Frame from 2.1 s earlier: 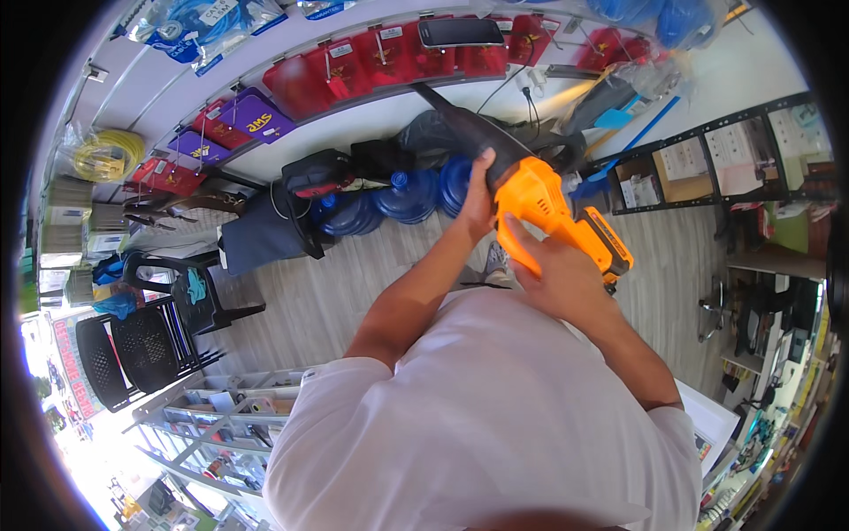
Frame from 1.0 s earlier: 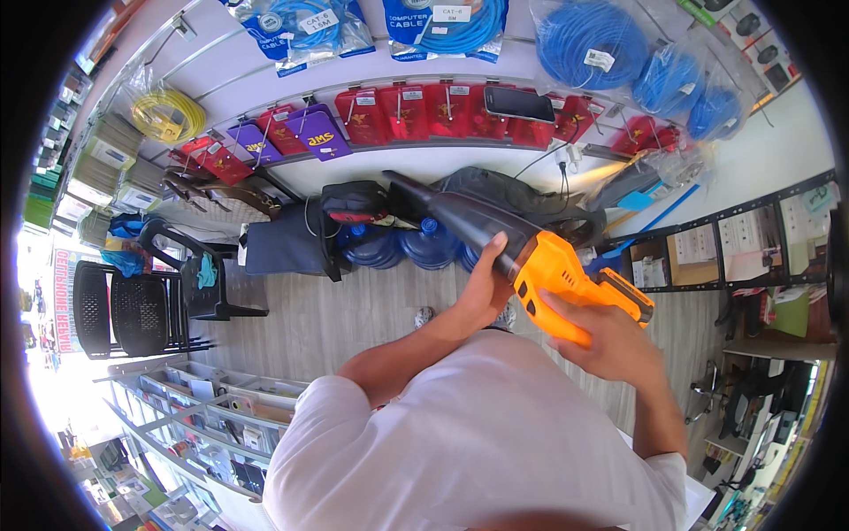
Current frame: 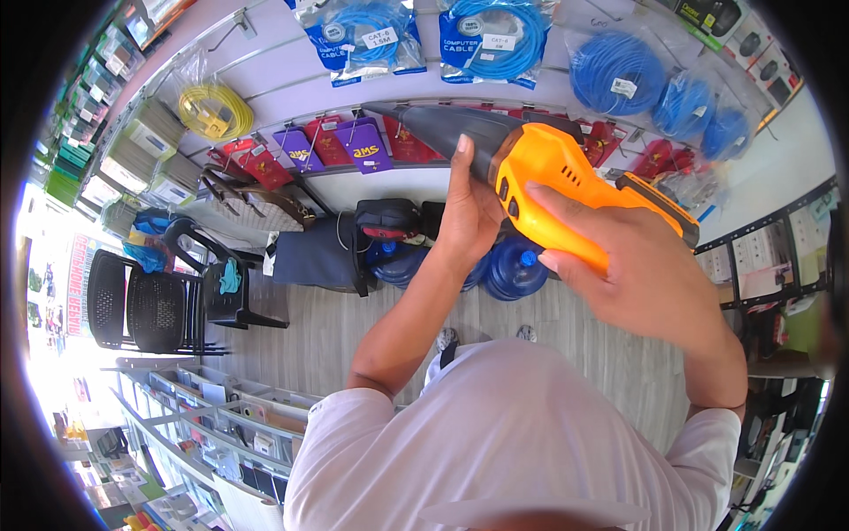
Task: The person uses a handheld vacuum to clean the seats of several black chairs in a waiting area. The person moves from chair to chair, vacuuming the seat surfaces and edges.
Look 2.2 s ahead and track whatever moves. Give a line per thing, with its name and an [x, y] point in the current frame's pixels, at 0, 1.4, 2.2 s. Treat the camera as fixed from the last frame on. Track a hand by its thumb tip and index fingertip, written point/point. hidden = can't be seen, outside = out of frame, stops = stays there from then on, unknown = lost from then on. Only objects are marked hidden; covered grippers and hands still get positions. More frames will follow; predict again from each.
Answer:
orange and black handheld vacuum: [533, 162] [390, 125] [389, 119]
left hand: [462, 136]/[516, 132] [325, 106]/[388, 85] [323, 108]/[383, 87]
right hand: [569, 272]/[547, 200] [410, 226]/[379, 155] [401, 226]/[374, 154]

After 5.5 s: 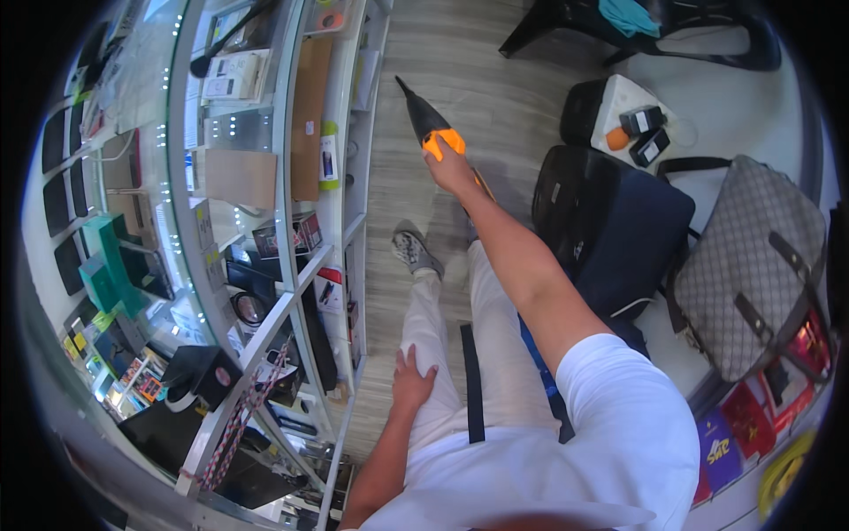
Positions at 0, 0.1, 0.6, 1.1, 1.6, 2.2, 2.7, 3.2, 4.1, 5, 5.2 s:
orange and black handheld vacuum: [442, 141] [430, 128] [446, 121] [476, 138] [561, 107] [513, 192] [551, 132] [430, 179] [435, 221] [452, 275] [501, 275]
left hand: [434, 370]/[409, 346] [451, 361]/[425, 339] [455, 354]/[434, 336] [448, 347]/[428, 333] [440, 341]/[423, 327] [445, 326]/[437, 319] [444, 325]/[439, 319] [451, 323]/[445, 317] [463, 336]/[454, 329] [430, 381]/[425, 368] [431, 389]/[427, 377]
right hand: [424, 153]/[442, 136] [412, 142]/[430, 124] [439, 118]/[455, 111] [485, 133]/[494, 130] [577, 94]/[570, 96] [526, 190]/[534, 187] [555, 119]/[557, 121] [432, 172]/[437, 164] [423, 243]/[428, 220] [451, 276]/[463, 261] [500, 274]/[514, 263]

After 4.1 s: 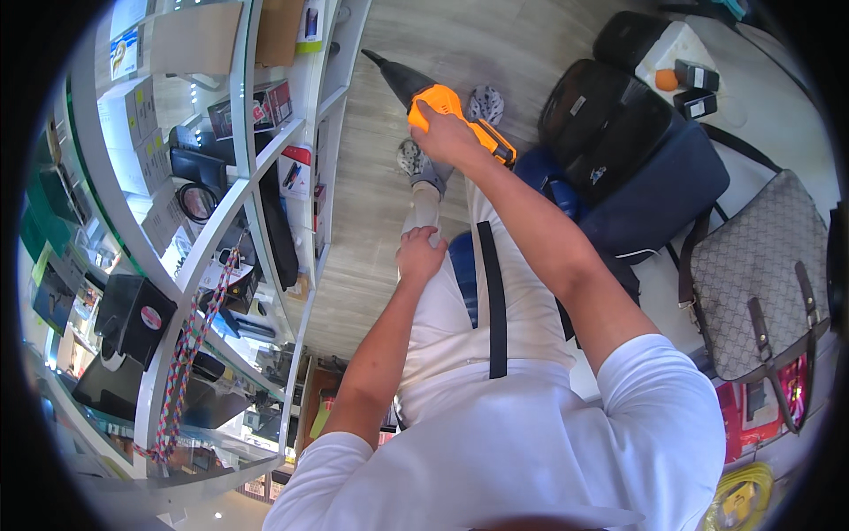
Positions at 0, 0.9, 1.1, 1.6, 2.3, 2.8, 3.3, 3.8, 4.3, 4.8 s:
orange and black handheld vacuum: [432, 106] [441, 171] [496, 180] [493, 187] [427, 204] [419, 372] [339, 344] [319, 346] [309, 345] [295, 343]
left hand: [443, 242]/[433, 231] [399, 287]/[395, 270] [399, 295]/[396, 280] [401, 295]/[396, 279] [410, 282]/[409, 277] [380, 327]/[411, 294] [277, 327]/[311, 291] [259, 329]/[294, 279] [252, 330]/[289, 284] [243, 338]/[273, 287]
right hand: [414, 129]/[424, 104] [441, 172]/[456, 157] [497, 179]/[512, 171] [506, 187]/[499, 185] [419, 211]/[438, 189] [439, 406]/[437, 371] [368, 404]/[341, 386] [354, 412]/[334, 393] [343, 409]/[322, 390] [332, 407]/[313, 387]

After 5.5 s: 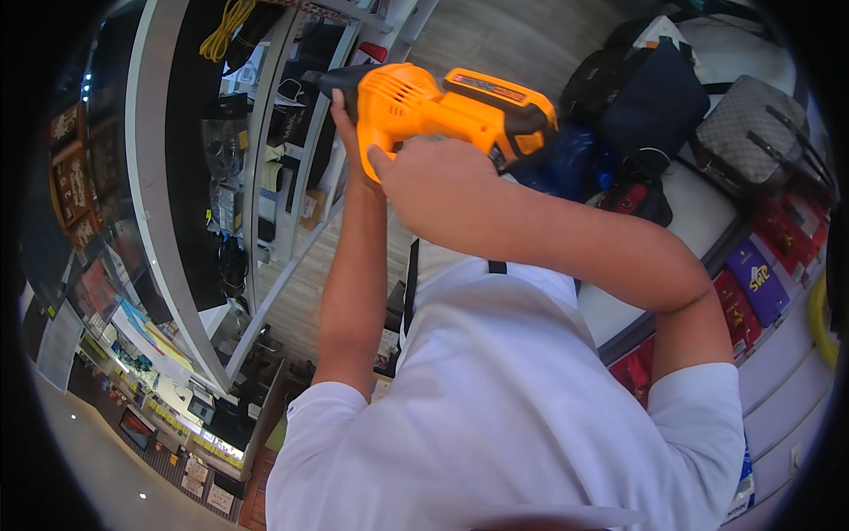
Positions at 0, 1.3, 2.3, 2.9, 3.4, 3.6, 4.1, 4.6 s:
orange and black handheld vacuum: [402, 104] [411, 93] [358, 188] [315, 220] [319, 212] [308, 247] [350, 216] [461, 190]
left hand: [327, 92]/[380, 70] [344, 76]/[409, 58] [312, 184]/[348, 150] [286, 223]/[307, 188] [292, 208]/[318, 171] [285, 248]/[305, 213] [312, 206]/[348, 182] [418, 160]/[448, 170]
right hand: [408, 195]/[391, 168] [424, 181]/[396, 136] [381, 258]/[356, 222] [337, 276]/[319, 250] [341, 279]/[321, 244] [329, 299]/[313, 275] [359, 287]/[346, 253] [458, 245]/[466, 218]

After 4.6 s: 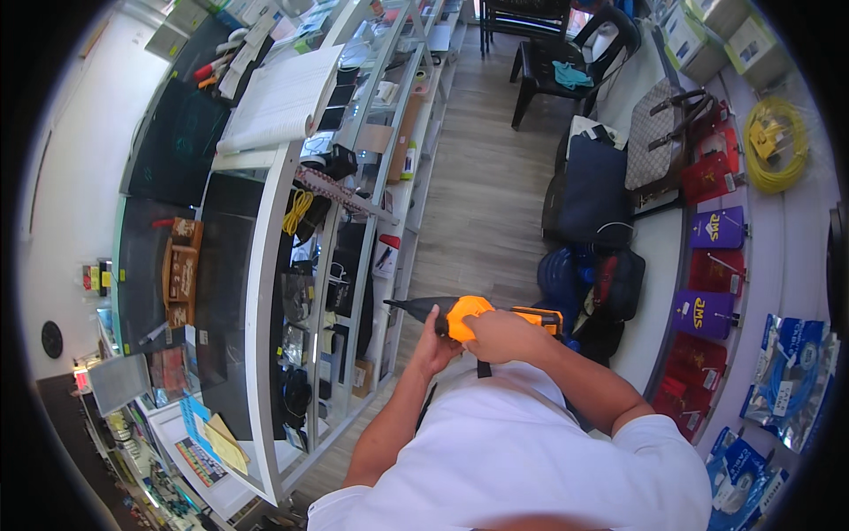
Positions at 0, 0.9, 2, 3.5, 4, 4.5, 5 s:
orange and black handheld vacuum: [467, 316] [451, 133] outside outside [483, 26] [434, 193] [396, 370]
left hand: [434, 305]/[460, 312] [408, 123]/[437, 130] [448, 2]/[469, 14] outside/[485, 5] [445, 50]/[469, 54] [411, 240]/[425, 219] [394, 408]/[394, 375]
right hand: [469, 346]/[472, 330] [493, 153]/[474, 116] outside outside outside [444, 158]/[435, 155] [401, 354]/[392, 342]

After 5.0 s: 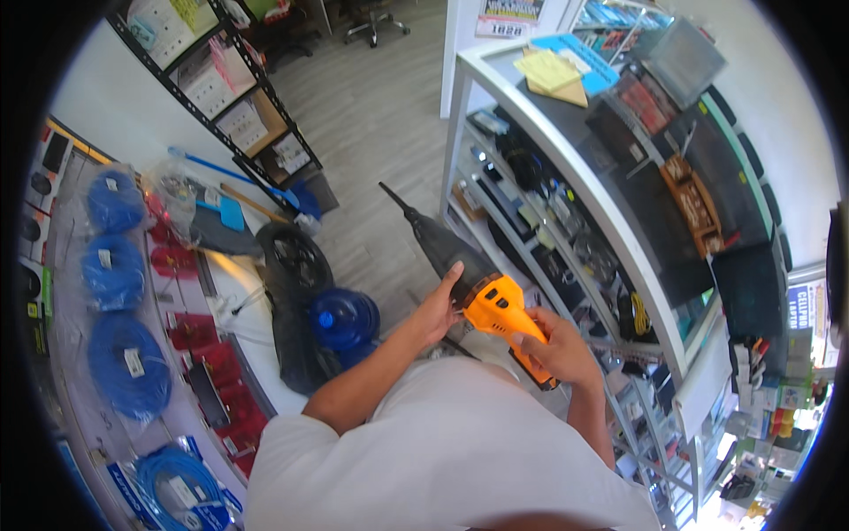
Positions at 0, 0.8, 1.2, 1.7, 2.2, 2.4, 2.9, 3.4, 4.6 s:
orange and black handheld vacuum: [491, 301] [392, 101] [416, 91] [466, 89] [542, 79] [582, 86] [648, 121] [685, 118] [714, 109]
white swing door with poster: [488, 29] [488, 29] [488, 29] [503, 12] [506, 11] [509, 24] [493, 37] hidden hidden
left hand: [459, 263]/[478, 275] [304, 170]/[310, 181] [330, 40]/[334, 47] [447, 8]/outside outside outside [528, 76]/[518, 79] [611, 94]/[603, 96] [714, 105]/[701, 106]
right hand: [512, 340]/[517, 325] [391, 101]/[389, 124] [409, 84]/[409, 106] [476, 83]/[463, 91] [563, 82]/[547, 79] [599, 93]/[585, 88] [655, 125]/[646, 122] [690, 121]/[684, 122] [721, 105]/[716, 107]

